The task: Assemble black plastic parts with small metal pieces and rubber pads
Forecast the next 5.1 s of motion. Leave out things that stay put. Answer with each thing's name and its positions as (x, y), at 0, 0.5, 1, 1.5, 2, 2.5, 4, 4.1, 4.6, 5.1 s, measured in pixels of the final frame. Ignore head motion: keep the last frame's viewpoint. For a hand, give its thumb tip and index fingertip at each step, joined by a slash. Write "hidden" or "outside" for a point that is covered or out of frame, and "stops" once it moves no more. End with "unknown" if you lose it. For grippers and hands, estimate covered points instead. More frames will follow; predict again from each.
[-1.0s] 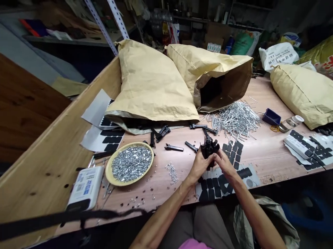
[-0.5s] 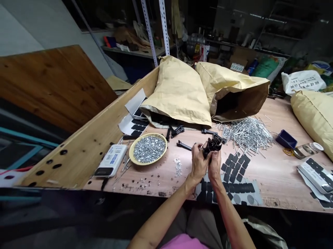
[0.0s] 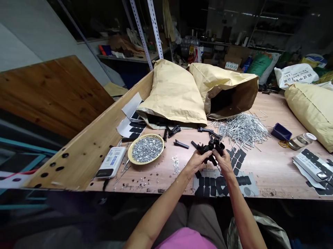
bunch of black plastic parts: (212, 149) (212, 152) (200, 146) (196, 145) (196, 139) (200, 149) hidden hidden hidden hidden
black plastic part with metal rod: hidden hidden hidden hidden hidden hidden (168, 168) (169, 167) (186, 163) (192, 165)
left hand: (213, 152)/(213, 150) (215, 152)/(214, 145) (207, 144)/(204, 142) (204, 141)/(203, 143) (201, 133)/(200, 135) (202, 139)/(201, 144) (171, 165)/(174, 163) (173, 163)/(176, 161) (187, 165)/(191, 160) (194, 168)/(196, 162)
right hand: (212, 150)/(212, 148) (213, 151)/(213, 150) (220, 146)/(219, 144) (217, 149)/(219, 148) (202, 139)/(204, 138) (206, 148)/(207, 145) (178, 154)/(175, 156) (177, 153)/(176, 154) (190, 158)/(194, 156) (197, 166)/(193, 165)

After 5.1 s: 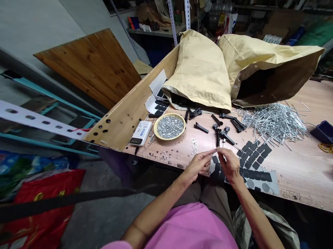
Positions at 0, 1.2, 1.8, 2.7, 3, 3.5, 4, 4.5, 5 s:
black plastic part with metal rod: (213, 151) (219, 169) (221, 166) (226, 162) (228, 163) (231, 171) (231, 167) (234, 170) (235, 167)
left hand: (216, 155)/(217, 149) (219, 171)/(223, 171) (217, 168)/(222, 165) (222, 166)/(225, 161) (223, 166)/(227, 164) (229, 174)/(231, 177) (229, 169)/(233, 168) (233, 171)/(235, 172) (230, 170)/(235, 167)
right hand: (219, 153)/(215, 152) (224, 170)/(220, 170) (227, 167)/(225, 168) (229, 160)/(230, 166) (231, 164)/(229, 165) (236, 171)/(231, 170) (235, 166)/(233, 167) (240, 170)/(236, 170) (239, 168)/(238, 171)

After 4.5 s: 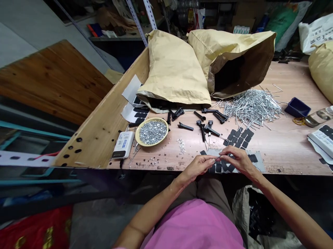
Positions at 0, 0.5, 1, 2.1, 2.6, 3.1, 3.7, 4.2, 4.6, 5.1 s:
black plastic part with metal rod: (217, 158) (219, 155) (218, 154) (220, 161) (222, 160) (233, 154) (267, 153) (264, 151) (262, 150) (258, 155)
black plastic part with metal rod: (213, 131) (213, 131) (213, 131) (213, 131) (213, 131) (213, 131) (213, 131) (216, 134) (218, 138) (220, 142)
left hand: (216, 159)/(221, 160) (214, 159)/(220, 155) (217, 156)/(219, 156) (222, 161)/(223, 168) (220, 162)/(225, 163) (226, 153)/(227, 155) (223, 150)/(223, 145) (216, 139)/(221, 135) (221, 139)/(221, 140) (226, 143)/(230, 142)
right hand: (221, 156)/(220, 157) (221, 155)/(222, 158) (221, 153)/(221, 157) (227, 162)/(220, 163) (226, 160)/(223, 161) (233, 148)/(229, 157) (246, 139)/(243, 141) (240, 145)/(233, 147) (242, 144)/(238, 149) (238, 146)/(237, 150)

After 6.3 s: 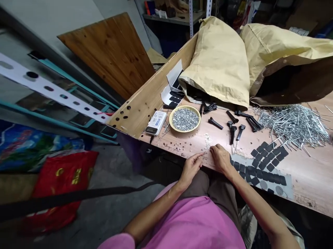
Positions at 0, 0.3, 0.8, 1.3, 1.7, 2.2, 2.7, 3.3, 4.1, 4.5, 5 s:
black plastic part with metal rod: (200, 156) (203, 153) (217, 153) (229, 167) (238, 168) (250, 169) (253, 173) (257, 175) (296, 177) (296, 176) (306, 174)
black plastic part with metal rod: (232, 135) (232, 135) (232, 135) (232, 135) (232, 135) (232, 135) (232, 135) (232, 135) (232, 131) (250, 132) (251, 159)
left hand: (205, 157)/(205, 153) (208, 151)/(208, 150) (221, 155)/(221, 152) (230, 168)/(232, 166) (239, 171)/(239, 171) (248, 172)/(249, 171) (244, 174)/(248, 172) (262, 167)/(257, 162) (242, 141)/(237, 137) (246, 136)/(246, 136) (260, 151)/(257, 149)
right hand: (212, 150)/(210, 151) (212, 149)/(210, 150) (222, 150)/(220, 152) (233, 167)/(229, 166) (245, 169)/(234, 167) (253, 170)/(246, 166) (258, 172)/(251, 177) (257, 173)/(248, 170) (275, 157)/(271, 159) (271, 162)/(265, 163) (276, 160)/(269, 163)

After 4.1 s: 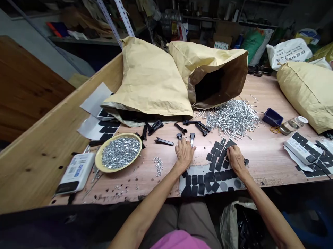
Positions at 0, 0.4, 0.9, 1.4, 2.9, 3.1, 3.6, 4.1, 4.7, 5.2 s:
black plastic part with metal rod: (181, 140) (194, 136) (196, 168) (189, 177) (140, 191) (142, 180) (160, 172) (172, 177) (179, 180) (185, 179)
left hand: (193, 147)/(188, 145) (192, 142)/(192, 142) (201, 155)/(201, 153) (199, 162)/(201, 156) (138, 184)/(145, 185) (139, 178)/(147, 179) (159, 173)/(167, 169) (171, 179)/(178, 174) (178, 185)/(183, 183) (184, 185)/(189, 180)
right hand: (227, 149)/(226, 152) (224, 156)/(221, 159) (227, 153)/(224, 157) (223, 155)/(223, 159) (161, 160)/(162, 161) (162, 160)/(162, 162) (162, 167)/(167, 163) (174, 175)/(172, 174) (179, 181)/(180, 180) (185, 179)/(188, 182)

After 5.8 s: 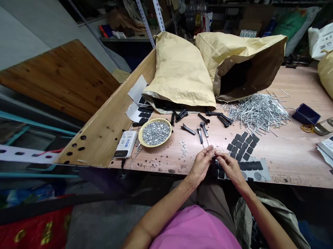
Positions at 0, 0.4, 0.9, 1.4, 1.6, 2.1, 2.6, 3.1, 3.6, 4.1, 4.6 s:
black plastic part with metal rod: (214, 162) (239, 153) (275, 146) (267, 157) (273, 151) (274, 165) hidden hidden hidden hidden hidden
black plastic part with metal rod: (200, 136) (200, 136) (198, 132) (206, 138) (210, 147) (208, 156) (189, 169) (173, 163) (185, 157) (195, 165) (202, 168)
left hand: (216, 150)/(214, 148) (217, 145)/(221, 141) (202, 143)/(204, 145) (214, 147)/(220, 148) (219, 149)/(224, 149) (212, 155)/(217, 153) (192, 169)/(195, 166) (173, 163)/(177, 160) (183, 159)/(189, 155) (194, 167)/(199, 163) (202, 171)/(206, 168)
right hand: (218, 156)/(215, 157) (238, 145)/(235, 148) (253, 136)/(252, 138) (249, 147)/(245, 150) (250, 145)/(246, 150) (249, 155)/(249, 160) (235, 175)/(230, 170) (186, 155)/(187, 157) (186, 152)/(188, 156) (195, 164)/(197, 165) (204, 168)/(202, 168)

